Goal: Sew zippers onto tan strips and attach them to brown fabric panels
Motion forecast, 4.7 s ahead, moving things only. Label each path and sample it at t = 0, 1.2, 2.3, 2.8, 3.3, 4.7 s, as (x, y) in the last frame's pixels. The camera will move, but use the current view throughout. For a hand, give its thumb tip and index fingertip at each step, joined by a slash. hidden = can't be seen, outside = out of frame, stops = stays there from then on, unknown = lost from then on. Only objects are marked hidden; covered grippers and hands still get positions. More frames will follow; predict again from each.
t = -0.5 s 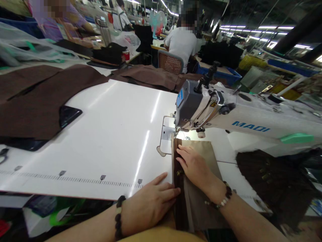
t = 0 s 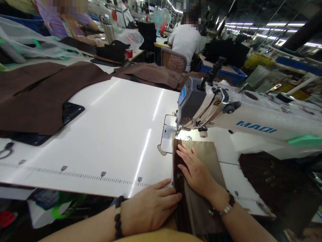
tan fabric strip with brown zipper: (197, 188) (197, 182) (199, 172) (200, 174) (200, 175) (195, 174)
left hand: (175, 210)/(179, 208) (175, 154)/(177, 149) (179, 193)/(181, 184) (185, 210)/(184, 209) (184, 212)/(183, 212) (182, 215)/(177, 214)
right hand: (181, 164)/(175, 152) (182, 162)/(176, 149) (182, 152)/(178, 142) stops

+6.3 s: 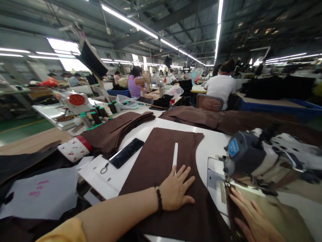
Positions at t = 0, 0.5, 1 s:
tan fabric strip with brown zipper: (264, 218) outside outside
brown fabric panel with slit: (169, 175) (176, 178) (182, 182)
left hand: (196, 204)/(195, 178) outside/(208, 213) outside/(209, 230)

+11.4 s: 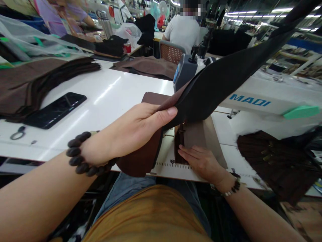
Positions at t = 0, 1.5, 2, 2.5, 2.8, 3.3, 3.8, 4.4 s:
tan fabric strip with brown zipper: (199, 140) (211, 133) (211, 133) (211, 133) (211, 133) (208, 130) (207, 127) (205, 122)
brown fabric panel with slit: (179, 111) (175, 158) (176, 158) (176, 156) (176, 155) (175, 155) (174, 151) (171, 139)
left hand: (168, 110)/(166, 127) (167, 174)/(176, 155) (174, 174)/(179, 157) (174, 174)/(178, 158) (174, 175)/(178, 159) (178, 176)/(180, 159) (177, 168)/(179, 155) (176, 152)/(179, 143)

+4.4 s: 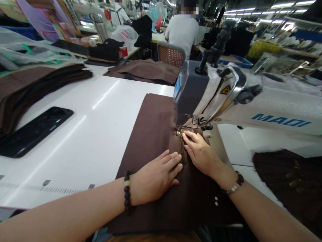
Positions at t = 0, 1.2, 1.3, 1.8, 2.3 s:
tan fabric strip with brown zipper: (218, 147) (219, 139) stops
brown fabric panel with slit: (174, 161) (173, 152) (173, 152) (173, 150) (173, 148)
left hand: (180, 181)/(183, 167) (179, 173)/(184, 157) (178, 174)/(183, 157) (179, 172)/(183, 156) (179, 170)/(182, 153)

